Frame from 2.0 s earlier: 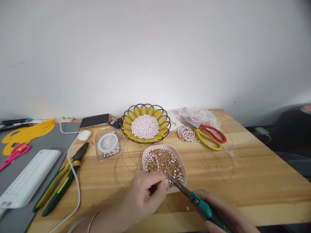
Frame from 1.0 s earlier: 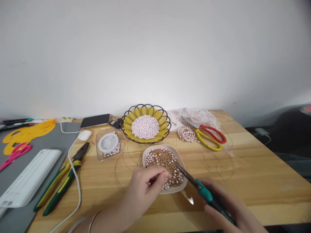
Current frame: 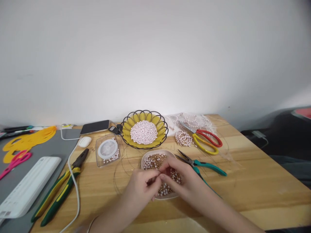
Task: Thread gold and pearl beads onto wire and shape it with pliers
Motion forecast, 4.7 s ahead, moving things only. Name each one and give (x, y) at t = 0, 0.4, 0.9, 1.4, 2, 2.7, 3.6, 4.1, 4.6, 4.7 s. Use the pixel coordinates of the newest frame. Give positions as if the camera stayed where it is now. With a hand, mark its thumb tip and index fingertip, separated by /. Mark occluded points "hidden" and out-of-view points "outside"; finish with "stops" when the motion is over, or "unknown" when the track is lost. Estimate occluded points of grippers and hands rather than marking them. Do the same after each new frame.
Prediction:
wire strand of gold and pearl beads: (158, 177) (155, 172) (155, 171) (153, 170) (154, 171) (155, 173) (152, 175) (150, 177) (150, 174) (150, 174)
left hand: (161, 178)/(154, 192) (156, 174)/(151, 185) (160, 172)/(154, 174) (160, 168)/(159, 166) (160, 172)/(160, 166) (159, 171)/(162, 168) (167, 176)/(166, 174) (164, 178)/(168, 172) (161, 175)/(166, 169) (160, 174)/(166, 168)
right hand: (162, 174)/(162, 179) (158, 167)/(160, 175) (164, 160)/(165, 161) (159, 166)/(165, 170) (159, 169)/(163, 169) (162, 169)/(167, 169) (162, 179)/(163, 169) (160, 179)/(161, 170) (160, 176)/(160, 167) (160, 174)/(160, 166)

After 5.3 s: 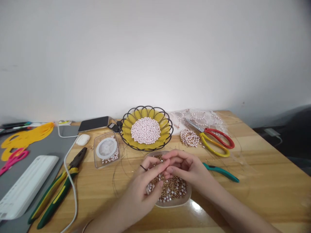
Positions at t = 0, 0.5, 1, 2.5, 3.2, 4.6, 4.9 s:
wire strand of gold and pearl beads: (153, 183) (152, 166) (160, 162) (158, 188) (157, 191) stops
left hand: (160, 179)/(173, 162) (149, 165)/(154, 160) (156, 169)/(160, 162) (162, 170)/(159, 167) (162, 175)/(161, 172) (161, 175)/(161, 173) (161, 175)/(164, 175)
right hand: (166, 170)/(164, 159) (174, 155)/(173, 153) (171, 158)/(169, 156) (163, 175)/(166, 175) (161, 181)/(166, 179) (162, 180)/(166, 178) (162, 179)/(166, 178)

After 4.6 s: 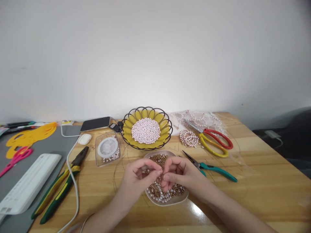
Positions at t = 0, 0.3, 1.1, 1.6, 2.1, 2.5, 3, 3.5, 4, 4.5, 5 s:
teal-handled needle-nose pliers: (204, 169) (204, 169) (204, 169) (204, 169) (204, 169) (204, 169) (204, 171) (226, 169) (196, 169) (193, 175) (194, 176)
wire strand of gold and pearl beads: (156, 188) (157, 188) (156, 179) (156, 179) (157, 182) (160, 184) (162, 188) (161, 188) (160, 183) stops
left hand: (160, 173)/(161, 171) (160, 173)/(163, 173) (162, 176)/(164, 172) (164, 179)/(161, 177) (168, 180)/(164, 189) (169, 178)/(168, 190) (164, 177)/(170, 189) (163, 173)/(169, 184) (162, 170)/(165, 182) (164, 175)/(165, 182) (163, 174)/(164, 182)
right hand: (161, 178)/(165, 176) (161, 176)/(166, 176) (161, 173)/(163, 169) (160, 175)/(163, 178) (161, 176)/(166, 180) (165, 172)/(167, 174) (212, 191)/(204, 162) (222, 177)/(212, 158) (198, 175)/(186, 161) (196, 179)/(183, 165) (196, 182)/(184, 167)

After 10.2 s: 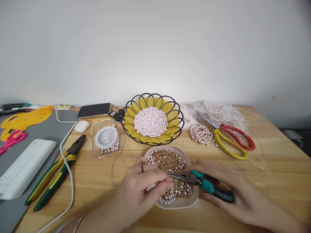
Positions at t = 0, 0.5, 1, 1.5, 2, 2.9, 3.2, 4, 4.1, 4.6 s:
teal-handled needle-nose pliers: (202, 181) (198, 180) (197, 180) (201, 177) (202, 180) (201, 182) (203, 186) (207, 156) (214, 159) (220, 190)
wire strand of gold and pearl beads: (160, 184) (159, 186) (158, 187) (161, 186) (163, 186) (161, 188) (165, 196) (167, 191) (167, 191) (175, 194)
left hand: (171, 179)/(169, 189) (172, 183)/(173, 191) (170, 186)/(170, 196) (169, 181)/(171, 188) (170, 180)/(167, 190) (171, 185)/(173, 197) (176, 202)/(183, 212) (167, 177)/(168, 184) (166, 178)/(167, 185) (171, 189)/(167, 201)
right hand: (202, 187)/(190, 168) (197, 184)/(185, 167) (194, 179)/(185, 163) (199, 179)/(187, 163) (200, 182)/(186, 162) (199, 181)/(186, 166) (200, 181)/(196, 163) (201, 161)/(195, 145) (211, 162)/(200, 149) (229, 190)/(207, 186)

